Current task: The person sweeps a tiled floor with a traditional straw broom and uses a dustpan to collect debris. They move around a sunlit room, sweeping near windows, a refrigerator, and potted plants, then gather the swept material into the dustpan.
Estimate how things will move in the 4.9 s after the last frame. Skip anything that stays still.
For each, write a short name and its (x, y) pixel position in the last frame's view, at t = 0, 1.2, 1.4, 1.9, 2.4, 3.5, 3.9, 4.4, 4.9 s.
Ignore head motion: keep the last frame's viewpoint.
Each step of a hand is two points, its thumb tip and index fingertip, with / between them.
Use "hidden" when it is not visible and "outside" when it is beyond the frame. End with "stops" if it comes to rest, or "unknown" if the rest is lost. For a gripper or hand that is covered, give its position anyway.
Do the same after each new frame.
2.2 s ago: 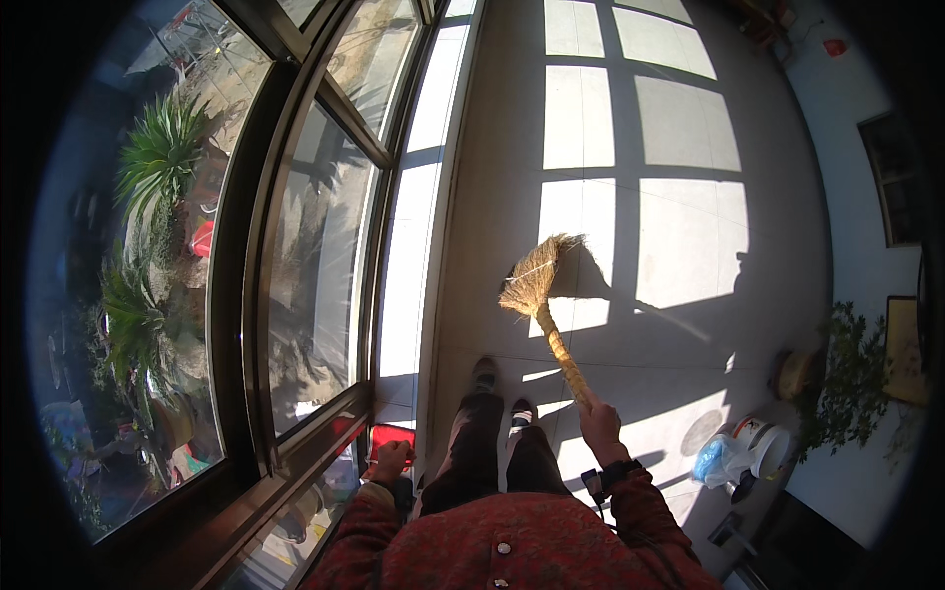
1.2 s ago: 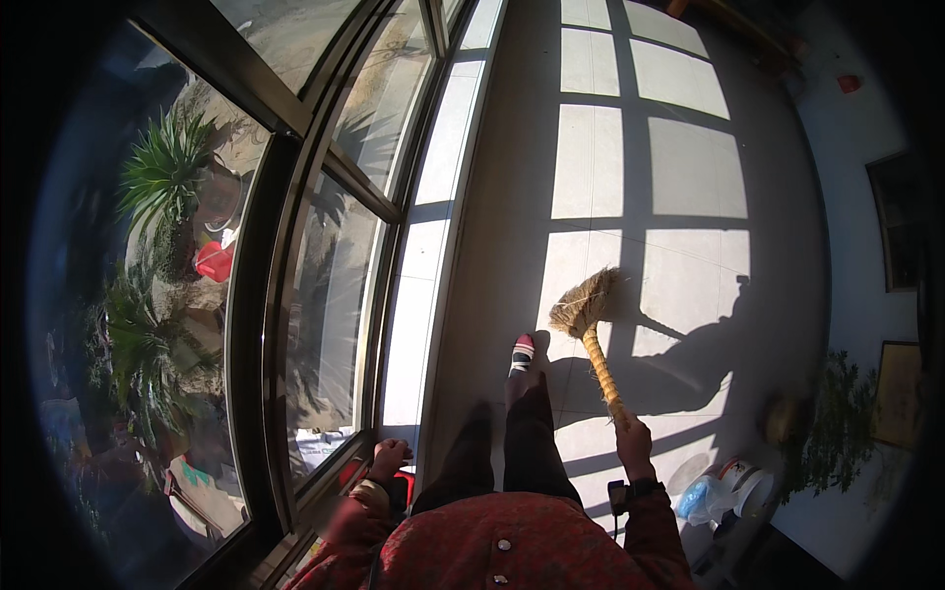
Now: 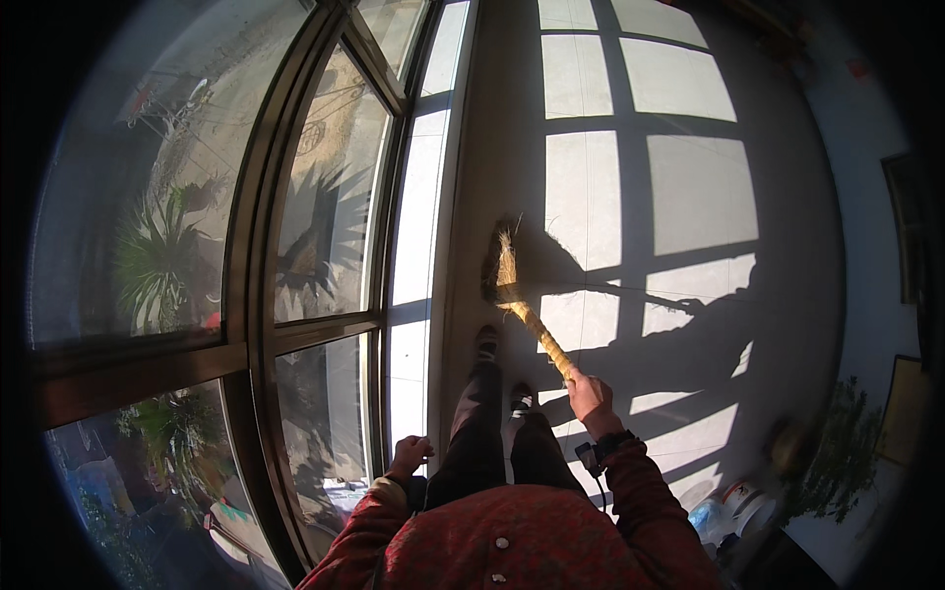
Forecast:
straw broom: (524, 313) (504, 176) (563, 186) (507, 158) (611, 187) (587, 130) (495, 77) (600, 105) (510, 49)
left hand: (426, 438)/(428, 442) (400, 349)/(402, 349) (421, 318)/(424, 325) (432, 273)/(433, 281) (422, 287)/(415, 294) (406, 193)/(407, 202) (409, 185)/(411, 194) (451, 140)/(453, 151) (444, 153)/(445, 164)
right hand: (568, 383)/(571, 370) (553, 205)/(555, 210) (608, 238)/(609, 231) (543, 189)/(543, 190) (659, 241)/(659, 239) (619, 165)/(624, 168) (529, 102)/(530, 106) (643, 138)/(645, 143) (552, 76)/(553, 78)

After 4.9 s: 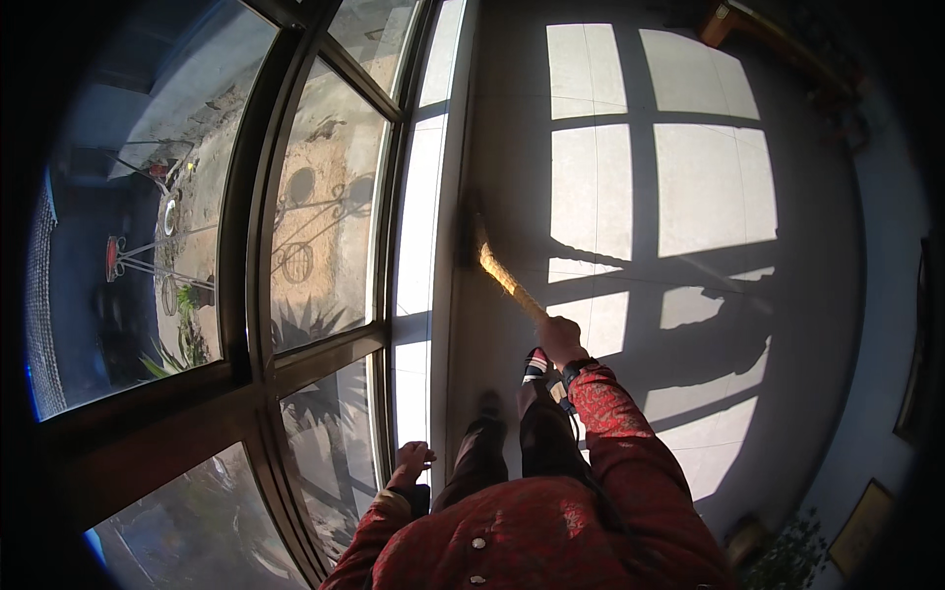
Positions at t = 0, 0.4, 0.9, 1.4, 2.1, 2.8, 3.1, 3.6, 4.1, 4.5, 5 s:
straw broom: (495, 268) (574, 289) (580, 268) (521, 196) (497, 122) (618, 168) (550, 87) (538, 74) (566, 46) outside (579, 45)
left hand: (425, 444)/(428, 445) (421, 407)/(423, 408) (432, 336)/(437, 341) (412, 314)/(414, 321) (419, 288)/(421, 295) (443, 222)/(446, 231) (436, 190)/(439, 199) (429, 147)/(430, 156) (423, 128)/(423, 140) (421, 111)/(423, 121) (447, 67)/(449, 75)
right hand: (543, 329)/(546, 328) (616, 359)/(620, 355) (622, 363)/(629, 354) (576, 240)/(579, 236) (544, 173)/(544, 167) (669, 235)/(671, 237) (605, 137)/(609, 137) (581, 98)/(583, 100) (604, 76)/(609, 84) (522, 11)/(524, 13) (615, 72)/(616, 76)

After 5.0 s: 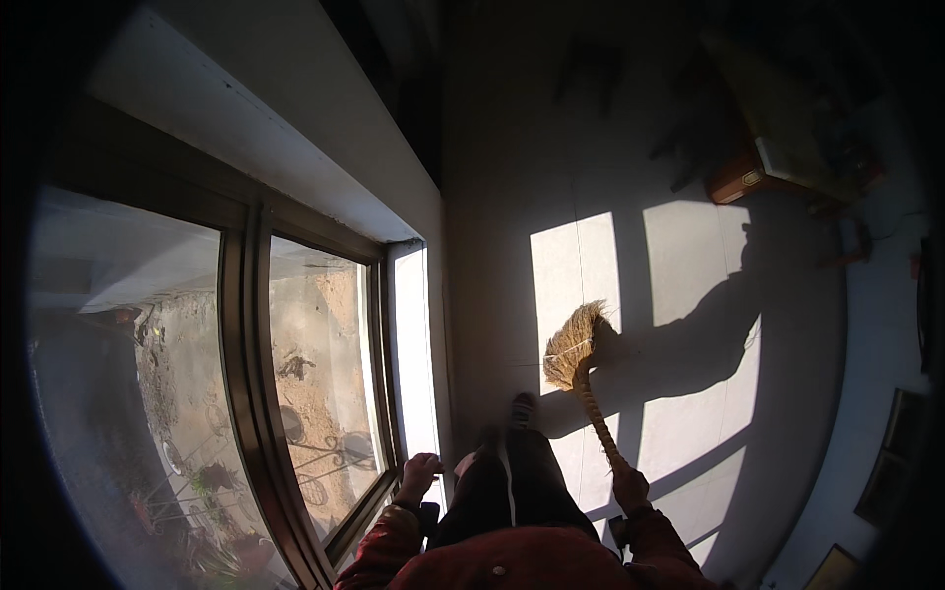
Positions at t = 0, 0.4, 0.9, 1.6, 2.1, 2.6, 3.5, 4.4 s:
straw broom: (582, 381) (551, 268) (472, 163) (600, 192) (623, 244) (660, 330) (641, 204) (710, 140)
left hand: (434, 456)/(437, 458) (446, 393)/(451, 402) (435, 349)/(436, 355) (429, 329)/(430, 340) (461, 313)/(458, 327) (494, 276)/(492, 284) (471, 219)/(465, 224) (576, 223)/(571, 230)
right hand: (616, 470)/(617, 461) (585, 357)/(590, 349) (496, 204)/(499, 206) (615, 274)/(616, 260) (624, 327)/(627, 322) (648, 410)/(644, 416) (651, 267)/(649, 273) (708, 180)/(706, 180)

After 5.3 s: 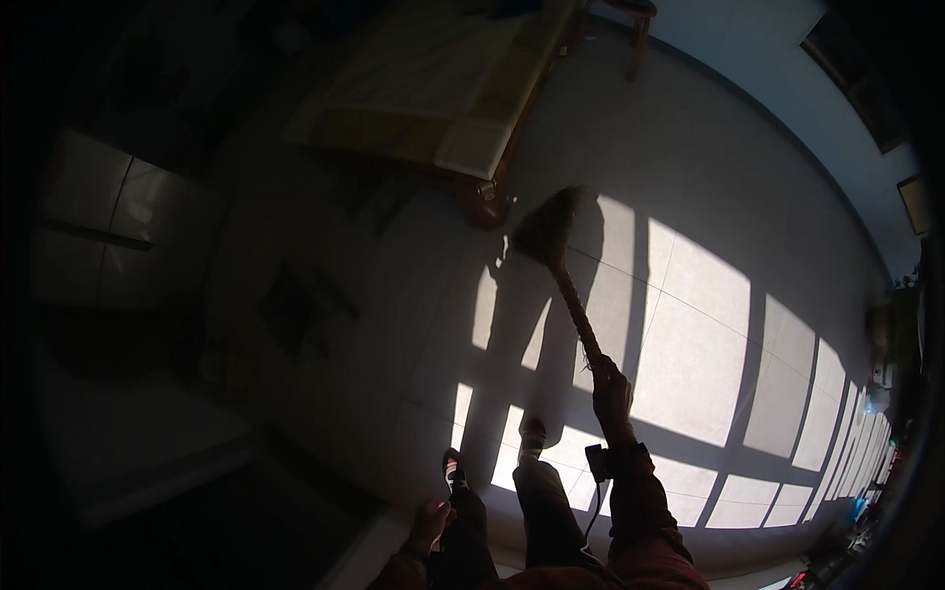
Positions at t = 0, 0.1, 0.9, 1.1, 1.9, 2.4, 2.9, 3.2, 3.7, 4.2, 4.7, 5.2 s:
straw broom: (561, 274) (562, 212) (552, 329) (541, 359) (418, 417) (639, 387) (624, 484) (482, 482) (633, 514) (693, 552) (591, 542) (702, 557)
left hand: (448, 506)/(452, 507) (440, 513)/(444, 515) (439, 508)/(445, 515) (432, 511)/(437, 516) (398, 529)/(402, 533) (393, 495)/(396, 496) (392, 485)/(395, 489) (382, 500)/(381, 504) (470, 541)/(468, 542) (496, 536)/(492, 534) (501, 530)/(496, 525) (580, 522)/(572, 520)
right hand: (598, 365)/(598, 358) (579, 295)/(581, 289) (586, 436)/(589, 421) (568, 460)/(574, 468) (481, 440)/(484, 440) (643, 463)/(640, 465) (600, 559)/(600, 561) (497, 525)/(496, 521) (636, 574)/(633, 572) outside (593, 581)/(592, 576) outside

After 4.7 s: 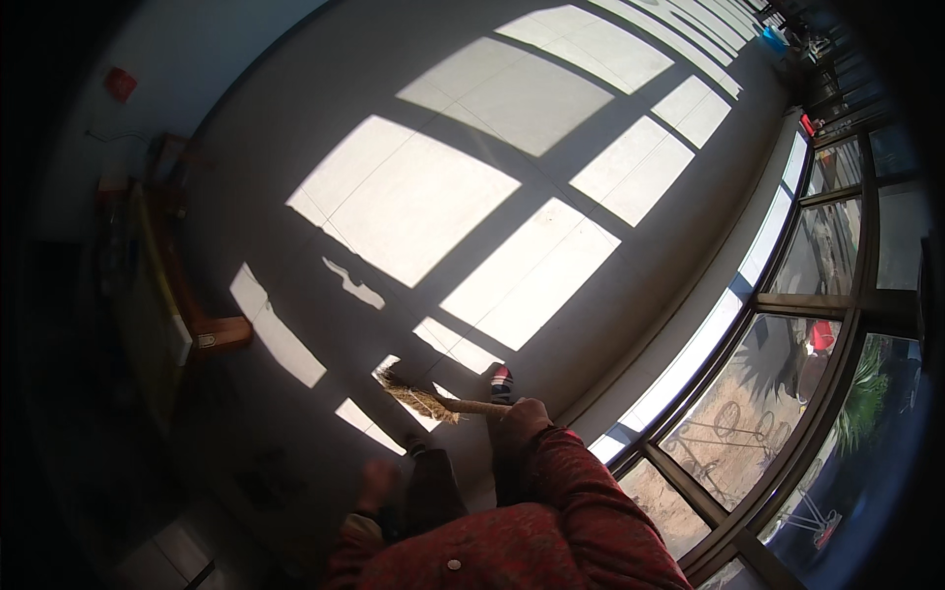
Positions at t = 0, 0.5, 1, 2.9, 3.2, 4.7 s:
straw broom: (443, 404) (585, 275) (574, 401) (609, 189) (647, 129) (590, 80)
left hand: (391, 465)/(391, 465) (390, 409)/(394, 412) (394, 308)/(393, 314) (488, 286)/(488, 296) (495, 336)/(486, 342) (452, 207)/(457, 215)
right hand: (510, 421)/(511, 418) (625, 359)/(630, 346) (540, 455)/(540, 458) (676, 220)/(673, 222) (687, 170)/(688, 174) (634, 99)/(637, 104)

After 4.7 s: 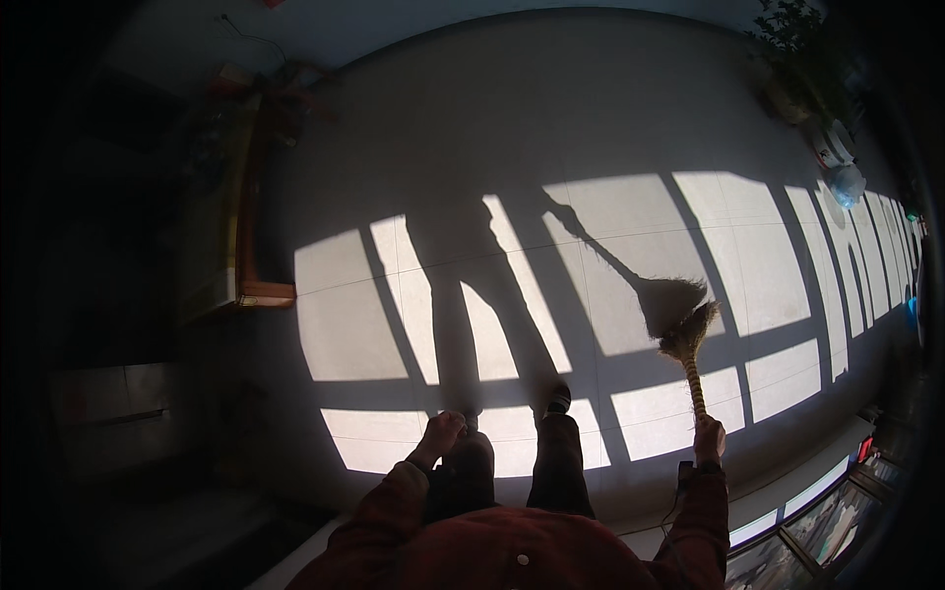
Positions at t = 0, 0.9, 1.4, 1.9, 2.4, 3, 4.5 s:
straw broom: (690, 360) (375, 315) (451, 217) (659, 289) (598, 311) (677, 352) (751, 356)
left hand: (460, 419)/(462, 424) (384, 402)/(388, 406) (386, 366)/(390, 371) (441, 353)/(440, 359) (439, 285)/(436, 293) (540, 320)/(534, 323) (657, 245)/(647, 246)
right hand: (700, 419)/(701, 418) (410, 319)/(414, 322) (504, 252)/(511, 258) (677, 359)/(677, 365) (596, 407)/(601, 408) (693, 431)/(690, 432) (754, 304)/(753, 307)

